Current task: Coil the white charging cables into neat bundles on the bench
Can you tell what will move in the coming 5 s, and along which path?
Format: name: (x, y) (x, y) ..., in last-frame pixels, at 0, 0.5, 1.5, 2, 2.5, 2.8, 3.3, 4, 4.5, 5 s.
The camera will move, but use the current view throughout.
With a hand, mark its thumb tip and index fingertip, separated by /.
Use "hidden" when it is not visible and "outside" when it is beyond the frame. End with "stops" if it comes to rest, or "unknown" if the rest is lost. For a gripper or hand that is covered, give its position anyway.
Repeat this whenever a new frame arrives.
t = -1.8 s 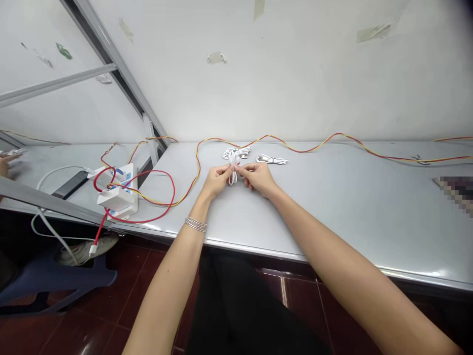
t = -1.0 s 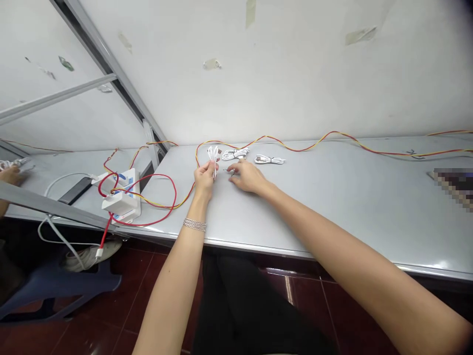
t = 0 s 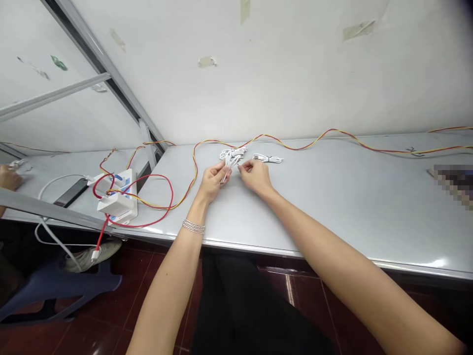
black twist tie: (242, 164) (233, 168) (230, 168) (232, 171) hidden hidden hidden hidden (230, 168) (229, 168)
left hand: (233, 165)/(232, 163) (233, 166)/(233, 163) (234, 167)/(235, 171) (238, 173)/(239, 174) (229, 170)/(234, 167) (228, 170)/(235, 167) (231, 171)/(237, 173) (233, 165)/(235, 168) (234, 165)/(234, 167) (233, 176)/(235, 159)
right hand: (239, 167)/(240, 171) (233, 169)/(233, 171) (228, 168)/(233, 171) (232, 169)/(235, 174) (233, 168)/(232, 174) (231, 167)/(230, 174) (227, 170)/(233, 179) (229, 170)/(232, 171) (233, 168)/(233, 170) (234, 165)/(236, 167)

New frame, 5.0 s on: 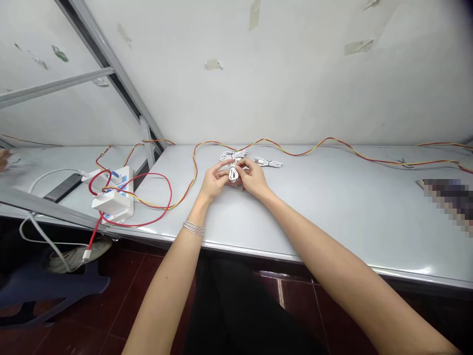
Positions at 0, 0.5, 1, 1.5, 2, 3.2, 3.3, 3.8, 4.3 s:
left hand: (234, 178)/(236, 161) (237, 173)/(234, 167) (233, 168)/(224, 162) (233, 173)/(233, 163) (237, 172)/(233, 171) (232, 163)/(224, 181) (233, 164)/(227, 179) (232, 166)/(227, 161) (234, 169)/(231, 174)

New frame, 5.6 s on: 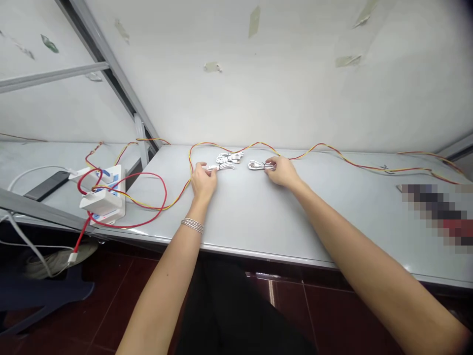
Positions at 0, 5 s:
white charging cable: (262, 166) (241, 171)
black twist tie: (264, 166) (243, 172)
right hand: (267, 170)/(265, 164) (246, 176)/(243, 174)

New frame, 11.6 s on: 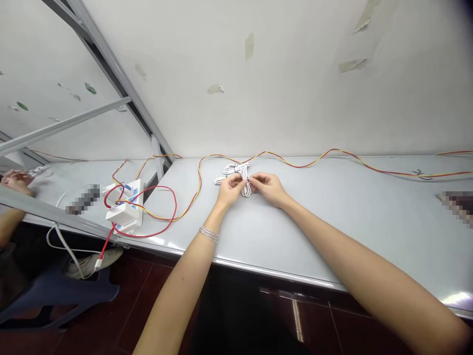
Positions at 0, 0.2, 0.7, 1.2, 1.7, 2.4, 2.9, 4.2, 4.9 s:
left hand: (251, 181)/(247, 179) (249, 180)/(248, 177) (249, 179)/(249, 173) (250, 180)/(251, 174) (248, 179)/(243, 171) (251, 181)/(248, 177) (248, 176)/(242, 174) (252, 184)/(250, 177) (253, 183)/(243, 175)

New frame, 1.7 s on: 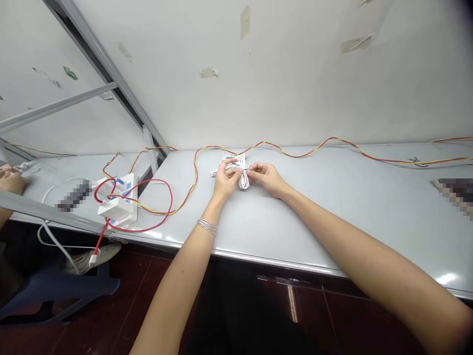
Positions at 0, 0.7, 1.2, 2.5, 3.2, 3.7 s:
white charging cable: (243, 173) (250, 167) (243, 172) (245, 168) (244, 173) (229, 167)
left hand: (246, 170)/(240, 162) (248, 172)/(246, 168) (245, 167)/(239, 165) (249, 175)/(247, 168) (250, 173)/(241, 166) (231, 164)/(228, 159)

